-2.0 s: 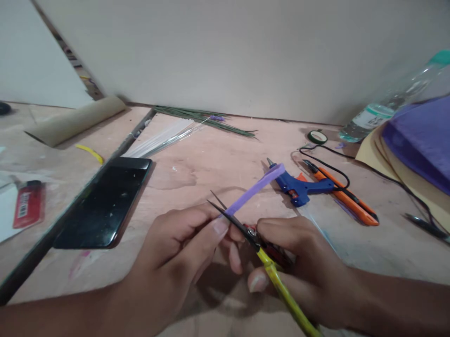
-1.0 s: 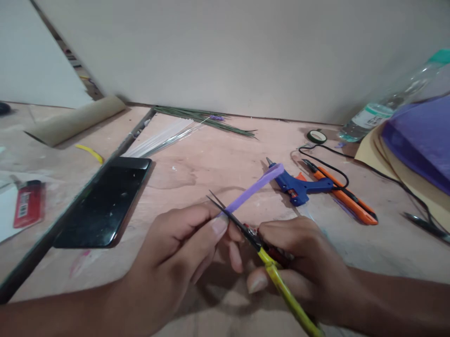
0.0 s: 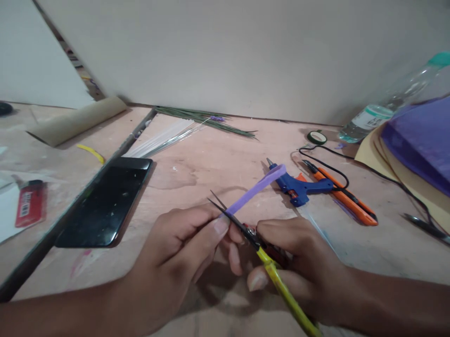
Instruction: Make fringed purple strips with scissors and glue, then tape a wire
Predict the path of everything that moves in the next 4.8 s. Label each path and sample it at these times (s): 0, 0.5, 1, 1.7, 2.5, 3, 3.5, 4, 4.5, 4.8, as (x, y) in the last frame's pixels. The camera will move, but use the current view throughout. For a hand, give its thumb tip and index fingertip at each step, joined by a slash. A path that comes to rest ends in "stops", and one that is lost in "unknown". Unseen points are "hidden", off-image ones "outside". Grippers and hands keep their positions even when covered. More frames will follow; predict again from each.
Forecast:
left hand: (235, 223)/(240, 264) (236, 221)/(242, 258) (237, 225)/(243, 266) (234, 220)/(239, 256) (235, 221)/(238, 264) (233, 219)/(236, 254) (242, 224)/(238, 259) (234, 216)/(238, 250) stops
right hand: (239, 291)/(244, 276) (237, 286)/(246, 275) (237, 286)/(243, 275) (240, 285)/(248, 279) (238, 288)/(247, 275) (238, 276)/(255, 274) (236, 283)/(254, 271) (239, 275)/(253, 273) (235, 274)/(256, 271) (240, 282)/(255, 276)

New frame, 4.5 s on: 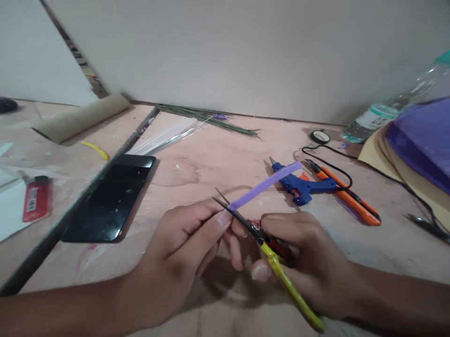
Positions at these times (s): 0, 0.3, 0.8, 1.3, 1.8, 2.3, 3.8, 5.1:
purple paper strip: (264, 185) (264, 187) (263, 182) (269, 186) (266, 182) (269, 188) (274, 193) (274, 194)
left hand: (242, 215)/(237, 248) (243, 216)/(240, 247) (237, 211)/(240, 238) (237, 216)/(238, 251) (237, 212)/(243, 246) (240, 217)/(238, 247) (233, 213)/(239, 250) (229, 211)/(238, 240)
right hand: (240, 271)/(259, 268) (244, 278)/(258, 272) (244, 262)/(274, 271) (242, 272)/(265, 269) (247, 269)/(265, 272) (243, 275)/(257, 267) (243, 273)/(263, 272) (246, 270)/(269, 271)

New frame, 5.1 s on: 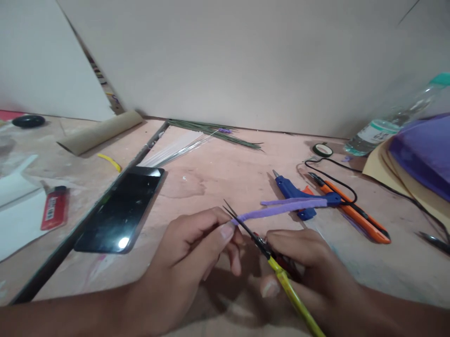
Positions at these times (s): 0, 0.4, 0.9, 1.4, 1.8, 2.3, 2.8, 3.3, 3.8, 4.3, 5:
yellow-handled scissors: (271, 259) (269, 263) (272, 266) (270, 262) (270, 265) (268, 266) (268, 266) (267, 265) (272, 267) (270, 270) (272, 265)
purple paper strip: (278, 210) (281, 215) (283, 215) (281, 210) (280, 209) (282, 216) (282, 215) (279, 208) (281, 209) (285, 218) (281, 209)
left hand: (236, 225)/(244, 255) (239, 230)/(248, 264) (240, 233)/(254, 262) (239, 228)/(248, 260) (238, 229)/(252, 257) (240, 231)/(244, 274) (235, 232)/(240, 277) (237, 234)/(240, 276) (237, 225)/(246, 259) (237, 234)/(242, 281) (237, 231)/(248, 262)
right hand: (252, 287)/(275, 289) (251, 292)/(257, 284) (251, 297)/(258, 287) (251, 293)/(281, 290) (254, 292)/(269, 288) (252, 303)/(278, 291) (256, 300)/(275, 293) (255, 302)/(285, 288) (254, 304)/(276, 289) (253, 307)/(270, 288) (259, 296)/(282, 295)

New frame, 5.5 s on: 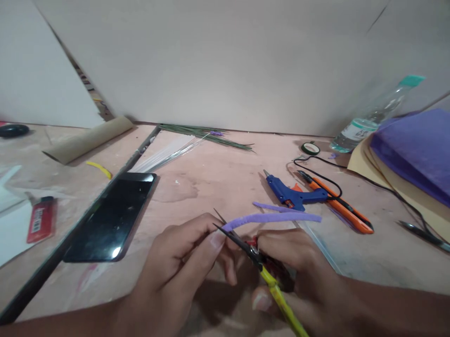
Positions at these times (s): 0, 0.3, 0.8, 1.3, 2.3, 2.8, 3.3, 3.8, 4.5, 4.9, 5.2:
yellow-handled scissors: (263, 270) (263, 272) (263, 273) (262, 270) (260, 272) (259, 264) stops
purple paper strip: (271, 217) (274, 221) (274, 223) (273, 218) (273, 221) (271, 211) (271, 213) (272, 210) stops
left hand: (227, 232)/(237, 270) (230, 239)/(242, 284) (228, 238)/(238, 281) (229, 236)/(242, 272) (228, 241)/(239, 289) (230, 234)/(240, 271) (225, 230)/(239, 267) (230, 234)/(245, 259) (230, 234)/(238, 266) (234, 238)/(242, 271) (235, 235)/(241, 266)
right hand: (251, 310)/(253, 287) (251, 311)/(257, 290) (252, 312)/(252, 290) (252, 307)/(271, 294) (241, 304)/(249, 287) (243, 298)/(271, 286) (238, 297)/(271, 283) (248, 292)/(254, 279) (240, 299)/(271, 284) (247, 293)/(273, 292) (248, 300)/(263, 291)

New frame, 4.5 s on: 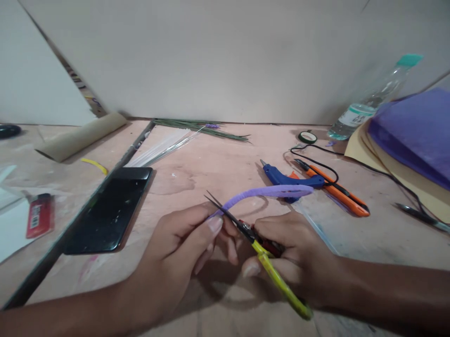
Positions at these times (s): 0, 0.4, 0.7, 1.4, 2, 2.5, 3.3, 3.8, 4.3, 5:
purple paper strip: (263, 191) (265, 194) (263, 192) (267, 201) (264, 196) (267, 199) (267, 201) (266, 199) (267, 202) (268, 204)
left hand: (225, 219)/(233, 250) (228, 223)/(237, 254) (229, 221)/(236, 250) (227, 222)/(240, 253) (225, 216)/(235, 248) (228, 217)/(231, 255) (231, 222)/(235, 258) (226, 220)/(234, 252) (223, 217)/(234, 248) (228, 221)/(236, 258)
right hand: (234, 278)/(267, 266) (240, 271)/(269, 273) (241, 278)/(259, 273) (235, 280)/(255, 266) (238, 270)/(262, 268) (234, 267)/(266, 265) (241, 277)/(264, 273) (238, 279)/(266, 270) (237, 275)/(254, 272) (236, 277)/(247, 269)

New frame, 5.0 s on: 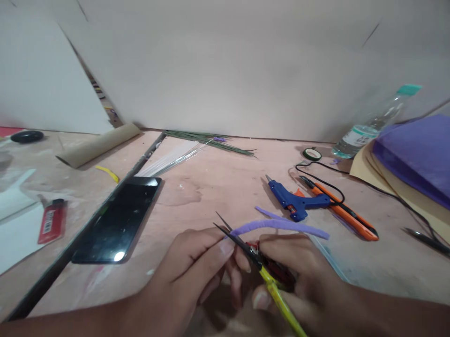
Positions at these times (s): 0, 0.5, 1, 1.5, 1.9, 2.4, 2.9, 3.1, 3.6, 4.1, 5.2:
purple paper strip: (278, 224) (276, 219) (273, 214) (276, 218) (275, 217) (277, 220) (275, 215) (275, 216) (276, 217) (274, 208) (276, 217)
left hand: (238, 239)/(244, 279) (235, 239)/(242, 275) (231, 232)/(236, 266) (229, 236)/(231, 283) (230, 235)/(238, 267) (232, 237)/(235, 282) (231, 229)/(233, 261) (228, 230)/(228, 256) (231, 231)/(229, 260) (229, 229)/(227, 256) (232, 233)/(226, 258)
right hand: (246, 300)/(254, 291) (246, 307)/(274, 298) (241, 298)/(271, 294) (243, 298)/(281, 291) (240, 295)/(281, 285) (243, 303)/(279, 290) (242, 296)/(277, 288) (239, 289)/(284, 283) (240, 294)/(281, 284) (243, 291)/(281, 286) (238, 296)/(280, 287)

